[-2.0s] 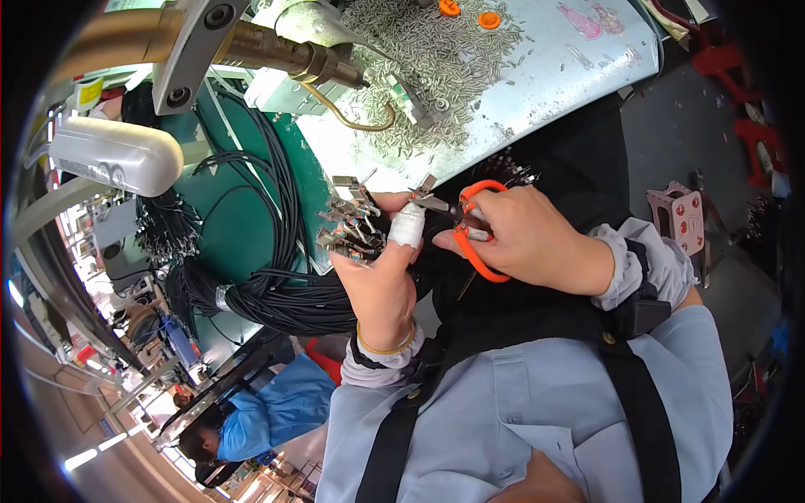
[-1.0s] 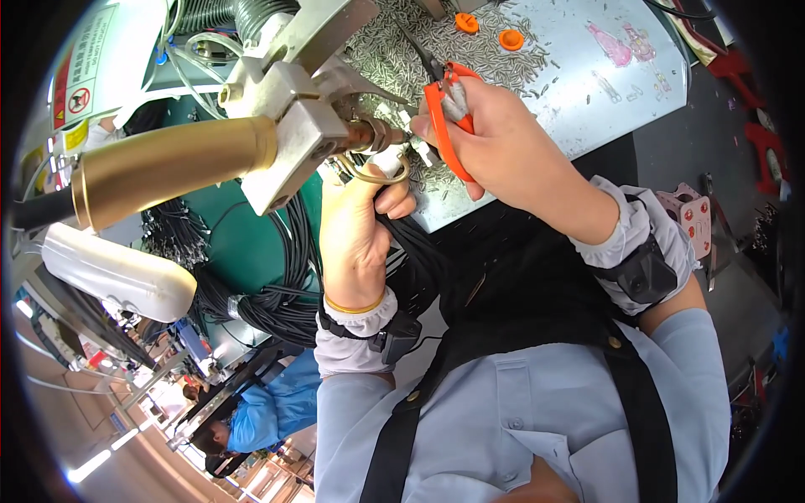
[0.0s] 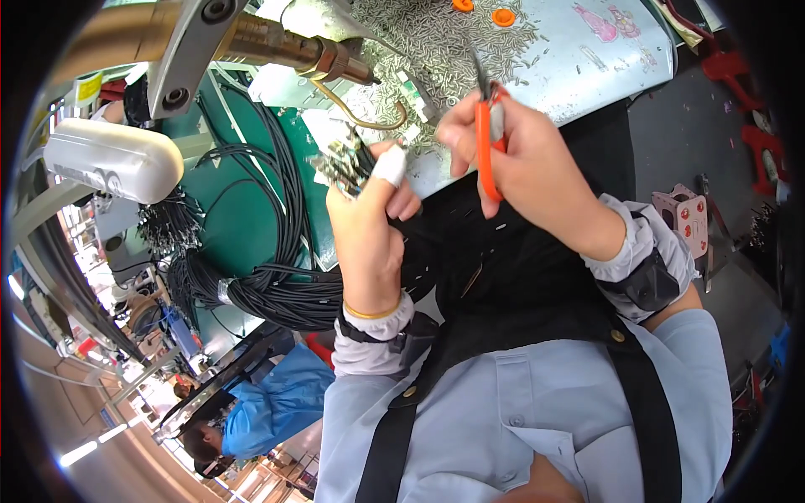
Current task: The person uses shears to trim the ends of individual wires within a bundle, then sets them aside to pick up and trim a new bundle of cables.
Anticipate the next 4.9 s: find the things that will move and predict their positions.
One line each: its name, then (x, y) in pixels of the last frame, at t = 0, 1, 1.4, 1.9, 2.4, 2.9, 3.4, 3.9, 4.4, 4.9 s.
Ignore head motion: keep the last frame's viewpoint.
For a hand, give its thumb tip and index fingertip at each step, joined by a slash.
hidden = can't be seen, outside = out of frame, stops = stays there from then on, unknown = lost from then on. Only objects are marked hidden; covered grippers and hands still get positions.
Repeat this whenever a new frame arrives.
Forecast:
orange-handled shears: (487, 113) (433, 71) (456, 92) (495, 137) (490, 142) (521, 216) (513, 196) (528, 214) (528, 249) (485, 201)
bundle of black cables with metal connectors: (352, 174) (346, 137) (349, 150) (364, 203) (392, 219) (387, 212) (384, 204) (391, 208) (393, 214) (379, 230)
left hand: (391, 160)/(388, 144) (379, 116)/(378, 109) (388, 144)/(393, 129) (393, 209)/(408, 177) (421, 219)/(426, 183) (428, 219)/(430, 187) (425, 208)/(432, 182) (435, 217)/(446, 187) (448, 208)/(441, 191) (427, 204)/(420, 188)
right hand: (446, 140)/(448, 149) (422, 93)/(437, 99) (429, 120)/(438, 125) (446, 169)/(447, 190) (467, 158)/(463, 127) (475, 177)/(468, 169) (475, 187)/(471, 172) (481, 190)/(475, 179) (480, 210)/(471, 185) (475, 221)/(513, 200)

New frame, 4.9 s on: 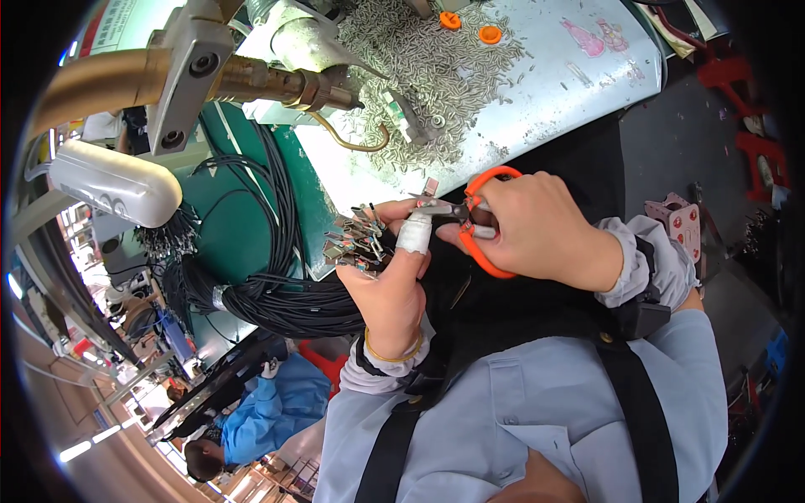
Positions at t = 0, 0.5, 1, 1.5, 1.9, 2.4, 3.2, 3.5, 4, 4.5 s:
orange-handled shears: (469, 215) (438, 91) (417, 92) (436, 95) (439, 166) (470, 256) (479, 192) (476, 216) (471, 209) (419, 79)
bundle of black cables with metal connectors: (365, 243) (336, 146) (331, 153) (330, 154) (377, 219) (364, 233) (365, 228) (358, 234) (351, 193) (331, 147)
left hand: (411, 219)/(405, 203) (373, 134)/(374, 128) (364, 139)/(369, 139) (374, 150)/(384, 142) (412, 202)/(405, 178) (408, 224)/(384, 202) (414, 218)/(405, 202) (415, 223)/(401, 204) (397, 192)/(394, 174) (364, 134)/(368, 130)
right hand: (459, 234)/(496, 214) (418, 118)/(439, 124) (409, 113)/(424, 116) (415, 117)/(432, 119) (434, 165)/(441, 159) (443, 207)/(439, 194) (442, 200)/(447, 193) (458, 232)/(483, 215) (450, 235)/(475, 241) (396, 108)/(419, 116)

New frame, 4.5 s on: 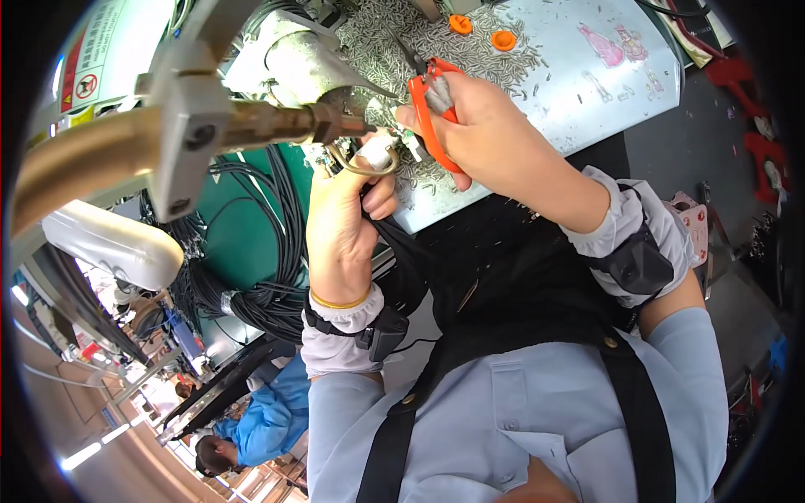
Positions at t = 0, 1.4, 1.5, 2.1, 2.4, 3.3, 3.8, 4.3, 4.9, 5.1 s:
orange-handled shears: (426, 88) (489, 181) (507, 203) (508, 246) (507, 268) (479, 231) (430, 97) (425, 100) (490, 155) (474, 172)
bundle of black cables with metal connectors: (335, 161) (370, 249) (370, 248) (384, 252) (383, 246) (374, 248) (337, 155) (334, 164) (355, 220) (372, 235)
left hand: (369, 147)/(373, 142) (423, 245)/(421, 209) (421, 245)/(418, 207) (434, 246)/(426, 220) (433, 254)/(426, 215) (422, 231)/(411, 214) (375, 145)/(371, 136) (373, 151)/(368, 142) (404, 203)/(399, 176) (425, 231)/(418, 201)
right hand: (402, 120)/(426, 127) (458, 199)/(449, 180) (463, 190)/(454, 173) (478, 215)/(469, 210) (478, 217)/(464, 214) (466, 247)/(505, 238) (422, 122)/(443, 125) (413, 120)/(428, 121) (450, 153)/(455, 136) (458, 190)/(444, 165)

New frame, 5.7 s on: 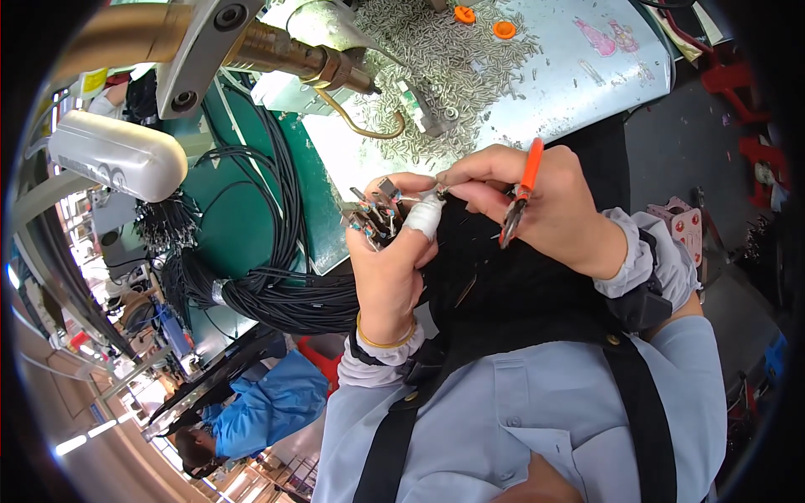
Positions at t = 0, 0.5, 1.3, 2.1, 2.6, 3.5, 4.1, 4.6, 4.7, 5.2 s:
orange-handled shears: (521, 201) (498, 238) (496, 157) (427, 85) (493, 96) (494, 218) (494, 235) (478, 203) (478, 201) (465, 85)
bundle of black cables with metal connectors: (377, 219) (385, 221) (346, 157) (337, 142) (344, 187) (373, 220) (385, 217) (362, 222) (363, 219) (343, 132)
left hand: (425, 214)/(412, 191) (440, 216)/(429, 188) (395, 150)/(395, 135) (374, 132)/(374, 117) (388, 163)/(392, 148) (421, 211)/(412, 182) (438, 211)/(430, 190) (419, 205)/(406, 184) (416, 200)/(404, 182) (384, 122)/(386, 117)
right hand: (467, 193)/(457, 175) (467, 188)/(463, 175) (467, 172)/(500, 176) (419, 107)/(421, 106) (457, 107)/(471, 103) (466, 187)/(461, 173) (462, 187)/(471, 177) (461, 236)/(511, 214) (459, 233)/(509, 211) (441, 110)/(460, 120)

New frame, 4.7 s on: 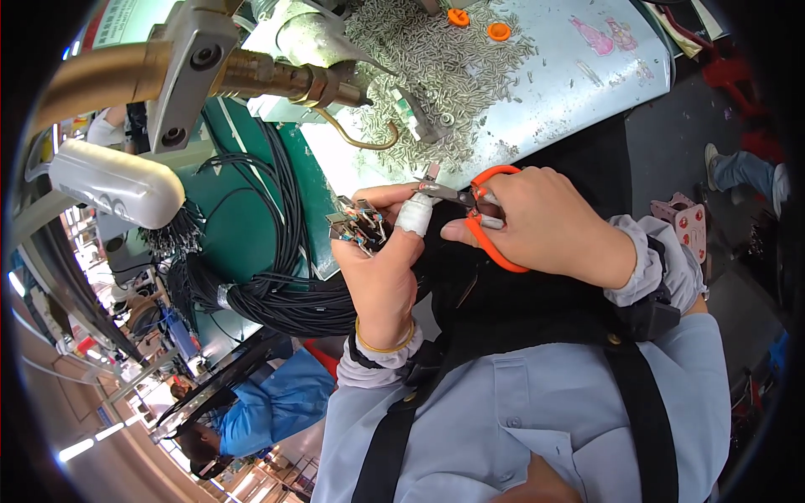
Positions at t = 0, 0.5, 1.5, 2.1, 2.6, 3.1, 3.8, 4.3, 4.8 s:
orange-handled shears: (475, 205) (459, 89) (442, 91) (460, 190) (492, 272) (501, 234) (491, 218) (491, 133) (427, 91)
bundle of black cables with metal connectors: (361, 226) (339, 140) (338, 151) (410, 227) (380, 239) (379, 234) (370, 240) (337, 151) (330, 147)
left hand: (413, 207)/(400, 189) (379, 129)/(382, 123) (383, 149)/(382, 137) (440, 218)/(438, 200) (424, 229)/(417, 198) (434, 232)/(431, 205) (423, 215)/(414, 199) (387, 138)/(386, 130) (375, 131)/(376, 131)
right hand: (457, 238)/(507, 215) (436, 115)/(455, 125) (421, 112)/(438, 118) (448, 196)/(445, 181) (466, 209)/(450, 200) (470, 198)/(457, 185) (479, 236)/(507, 215) (453, 151)/(484, 160) (409, 106)/(433, 112)

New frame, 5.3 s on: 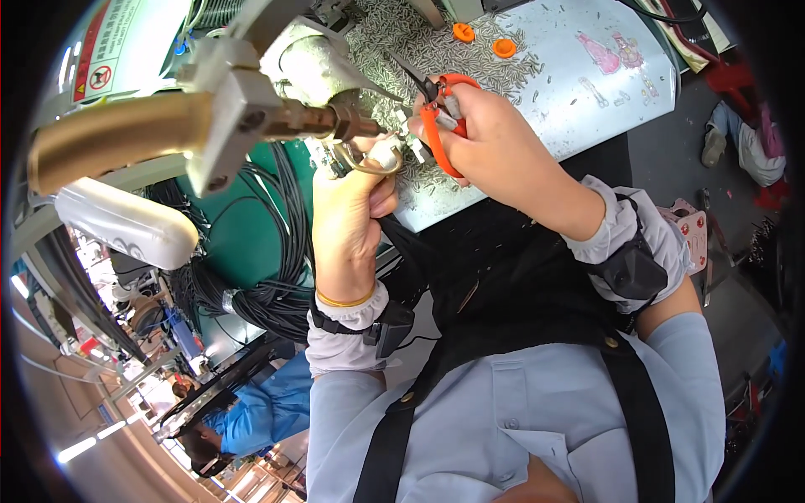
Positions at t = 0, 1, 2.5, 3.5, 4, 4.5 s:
orange-handled shears: (435, 103) (478, 209) (503, 295) (449, 106) (428, 99) (464, 130)
bundle of black cables with metal connectors: (336, 161) (387, 247) (388, 248) (341, 159) (338, 164) (344, 196)
left hand: (381, 152)/(380, 144) (422, 236)/(425, 212) (440, 249)/(438, 231) (386, 148)/(383, 142) (374, 149)/(376, 145) (389, 183)/(390, 165)
right hand: (420, 126)/(437, 128) (442, 246)/(456, 251) (482, 233)/(477, 227) (434, 131)/(461, 136) (417, 121)/(435, 123) (438, 143)/(452, 142)

